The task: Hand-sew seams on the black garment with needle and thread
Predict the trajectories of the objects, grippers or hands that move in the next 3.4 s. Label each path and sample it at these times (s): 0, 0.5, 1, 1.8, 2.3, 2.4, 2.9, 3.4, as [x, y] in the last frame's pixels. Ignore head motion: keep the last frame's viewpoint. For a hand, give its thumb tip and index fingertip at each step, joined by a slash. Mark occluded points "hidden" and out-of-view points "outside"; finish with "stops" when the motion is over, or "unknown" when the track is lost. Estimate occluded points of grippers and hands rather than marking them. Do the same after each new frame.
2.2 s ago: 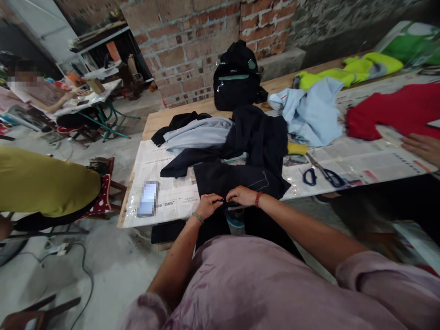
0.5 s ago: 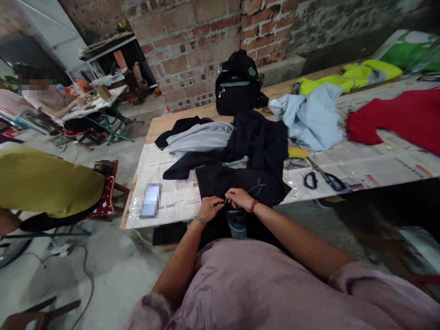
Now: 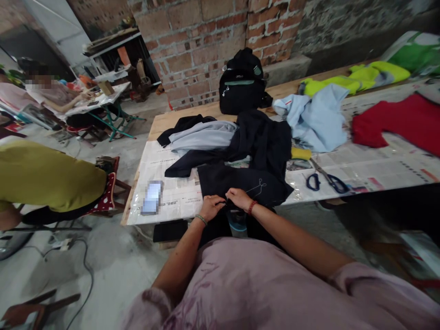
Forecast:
sewing needle with white thread: [226, 198] [225, 198] [224, 199] [226, 208] [227, 209] [228, 208] [225, 206] [227, 204]
right hand: [226, 194]/[228, 199] [225, 196]/[227, 200] [226, 197]/[226, 201] [227, 208]/[227, 210] [229, 213]/[228, 212] [229, 213]/[228, 213] [227, 206]/[227, 208] [228, 206]/[228, 207]

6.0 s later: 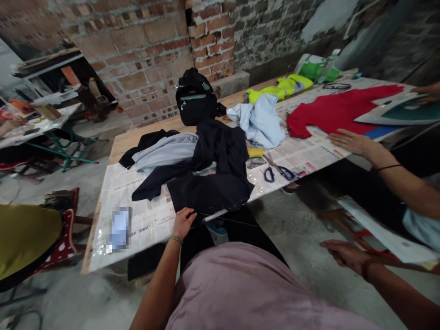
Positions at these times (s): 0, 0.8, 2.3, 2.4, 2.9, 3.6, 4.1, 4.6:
sewing needle with white thread: [320, 244] [319, 209] [217, 192] [214, 196] [200, 216] stops
right hand: [322, 242]/[324, 249] [329, 211]/[328, 209] [219, 195]/[218, 196] [216, 200]/[214, 202] [204, 218]/[200, 221] [203, 218]/[200, 220] stops

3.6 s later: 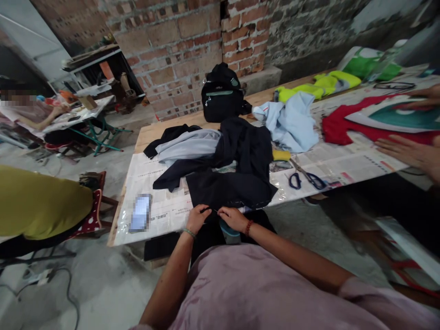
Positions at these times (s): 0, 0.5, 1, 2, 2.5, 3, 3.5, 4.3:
sewing needle with white thread: [217, 212] [214, 211] [214, 213] [216, 213] [216, 213] [217, 191] [220, 204] [212, 209]
right hand: [220, 214]/[216, 215] [217, 212]/[214, 215] [217, 213]/[214, 216] [218, 214]/[215, 217] [217, 212]/[215, 216] [222, 194]/[217, 192] [221, 200]/[222, 200] [214, 208]/[212, 210]

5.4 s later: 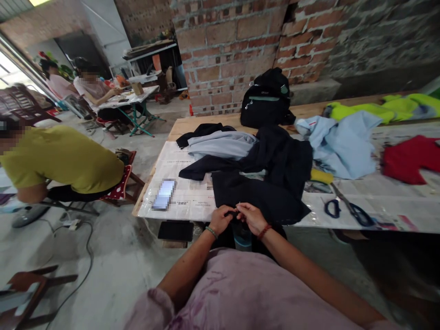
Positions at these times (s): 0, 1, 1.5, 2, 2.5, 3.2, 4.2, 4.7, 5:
sewing needle with white thread: [236, 208] [237, 207] [240, 207] [251, 196] [234, 200] [293, 175] [256, 202] [243, 214] [240, 215]
left hand: [231, 215]/[237, 211] [233, 213]/[237, 212] [232, 213]/[239, 210] [234, 217]/[239, 217] [234, 216]/[238, 214] [234, 215]/[239, 214] [232, 219]/[235, 218] [233, 221]/[238, 222] [232, 221]/[237, 221]
right hand: [237, 206]/[238, 206] [240, 202]/[241, 203] [241, 206]/[241, 206] [251, 192]/[253, 193] [240, 199]/[239, 198] [297, 174]/[291, 172] [261, 204]/[254, 202] [247, 216]/[242, 217] [245, 216]/[241, 217]

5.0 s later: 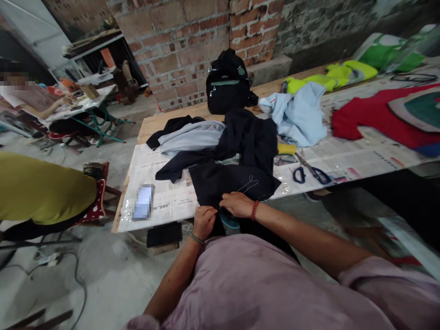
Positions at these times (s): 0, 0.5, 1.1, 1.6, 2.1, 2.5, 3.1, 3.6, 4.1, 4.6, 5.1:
sewing needle with white thread: [219, 205] [217, 204] [214, 203] [216, 197] [218, 200] [215, 202] [222, 216] [221, 211] stops
right hand: [224, 206]/[221, 207] [222, 206]/[222, 208] [220, 205]/[220, 209] [218, 198]/[215, 198] [217, 196]/[220, 198] [215, 201]/[219, 205] [226, 221]/[221, 221] [222, 212]/[222, 214] [221, 214]/[222, 215] [223, 214]/[225, 215] [219, 212]/[221, 216]

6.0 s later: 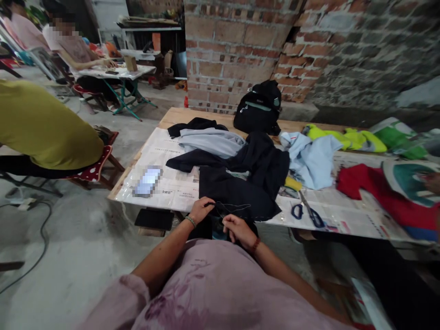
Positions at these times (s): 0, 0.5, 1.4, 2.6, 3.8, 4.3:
sewing needle with white thread: [223, 217] [238, 199] [241, 195] [272, 193] [327, 198] hidden
right hand: [223, 222]/[222, 224] [240, 200]/[242, 201] [246, 188]/[248, 188] [277, 190]/[278, 189] [330, 198]/[340, 196] unknown

